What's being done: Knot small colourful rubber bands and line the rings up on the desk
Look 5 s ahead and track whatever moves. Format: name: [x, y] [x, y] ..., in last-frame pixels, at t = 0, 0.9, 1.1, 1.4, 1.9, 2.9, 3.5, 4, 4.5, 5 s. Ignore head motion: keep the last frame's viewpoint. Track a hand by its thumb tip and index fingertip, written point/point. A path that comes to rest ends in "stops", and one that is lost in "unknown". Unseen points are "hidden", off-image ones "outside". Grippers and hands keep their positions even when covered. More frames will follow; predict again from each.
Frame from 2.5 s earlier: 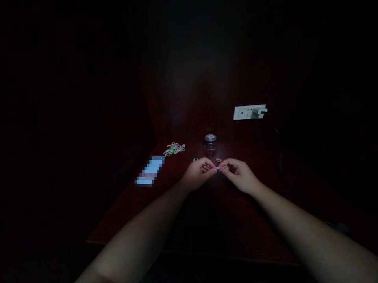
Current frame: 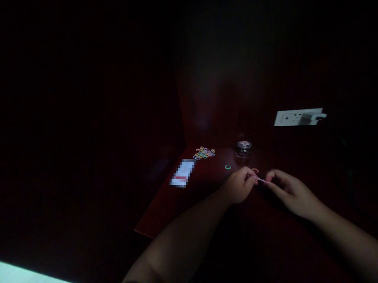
left hand: [256, 177]/[258, 180] [261, 183]/[260, 180] [262, 182]/[260, 180] [266, 187]/[260, 184] [261, 183]/[258, 184] [263, 184]/[257, 186] [264, 184]/[257, 184] [263, 183]/[256, 183] [266, 188]/[260, 185] [259, 187]/[257, 188]

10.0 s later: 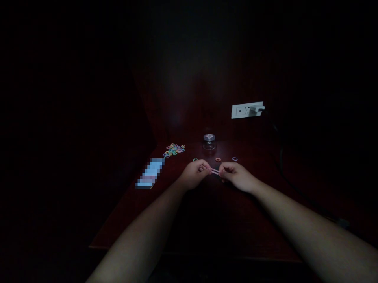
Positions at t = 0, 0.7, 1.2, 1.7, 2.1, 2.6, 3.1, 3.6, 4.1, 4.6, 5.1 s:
left hand: [212, 170]/[211, 171] [211, 170]/[211, 173] [216, 173]/[214, 173] [217, 172]/[214, 171] [216, 172]/[213, 170] [216, 173]/[214, 172] [215, 172]/[215, 172] [218, 172]/[215, 172] stops
right hand: [218, 174]/[222, 177] [220, 167]/[226, 172] [217, 171]/[220, 176] [216, 174]/[218, 169] [216, 176]/[216, 169] [216, 174]/[214, 171] [218, 170]/[218, 174] [218, 170]/[219, 174] [216, 173]/[217, 174] [219, 168]/[221, 171] [218, 173]/[219, 178]

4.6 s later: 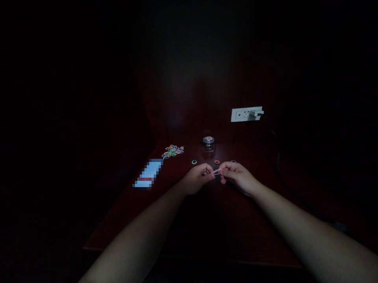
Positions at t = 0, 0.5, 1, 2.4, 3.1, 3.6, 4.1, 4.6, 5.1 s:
pink rubber band: [216, 171] [216, 175] [216, 175] hidden [206, 163] hidden hidden hidden hidden
left hand: [215, 176]/[213, 176] [218, 176]/[215, 176] [216, 175]/[214, 176] [216, 175]/[210, 163] stops
right hand: [219, 171]/[220, 174] [217, 175]/[218, 181] [217, 175]/[219, 181] [219, 181]/[223, 184] [219, 181]/[222, 184] [216, 169]/[215, 162] [222, 170]/[219, 161] stops

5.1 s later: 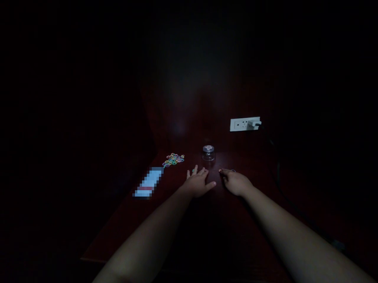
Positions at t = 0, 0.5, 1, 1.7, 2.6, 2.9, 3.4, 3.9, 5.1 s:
left hand: [216, 183]/[209, 171] [194, 169]/[184, 164] [191, 165]/[183, 161] [180, 164]/[179, 160] [187, 167]/[182, 162] [189, 164]/[180, 161] [184, 163]/[182, 158] [177, 159]/[177, 159] [219, 187]/[216, 182]
right hand: [224, 177]/[219, 171] [223, 179]/[223, 178] [219, 189]/[223, 193] [218, 191]/[222, 194] [218, 192]/[222, 194] [217, 192]/[221, 194] [217, 193]/[220, 193] [218, 192]/[221, 194] [216, 185]/[218, 188]

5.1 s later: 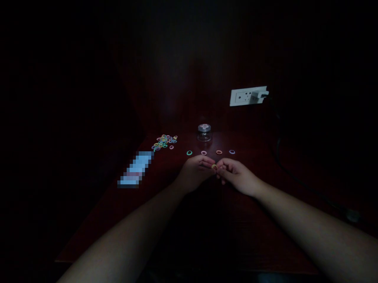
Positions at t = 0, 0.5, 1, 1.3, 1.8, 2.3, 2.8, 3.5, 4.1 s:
left hand: [219, 171]/[214, 165] [219, 173]/[217, 175] [216, 169]/[214, 170] [211, 166]/[208, 168] [211, 165]/[209, 166] [211, 164]/[210, 165] [210, 164]/[208, 164] [206, 163]/[209, 162] [213, 165]/[212, 161]
right hand: [215, 169]/[216, 172] [217, 174]/[221, 176] [214, 171]/[218, 172] [209, 167]/[211, 174] [213, 165]/[216, 171] [211, 170]/[214, 164] [213, 169]/[213, 164] [213, 165]/[212, 168] [214, 165]/[215, 163]

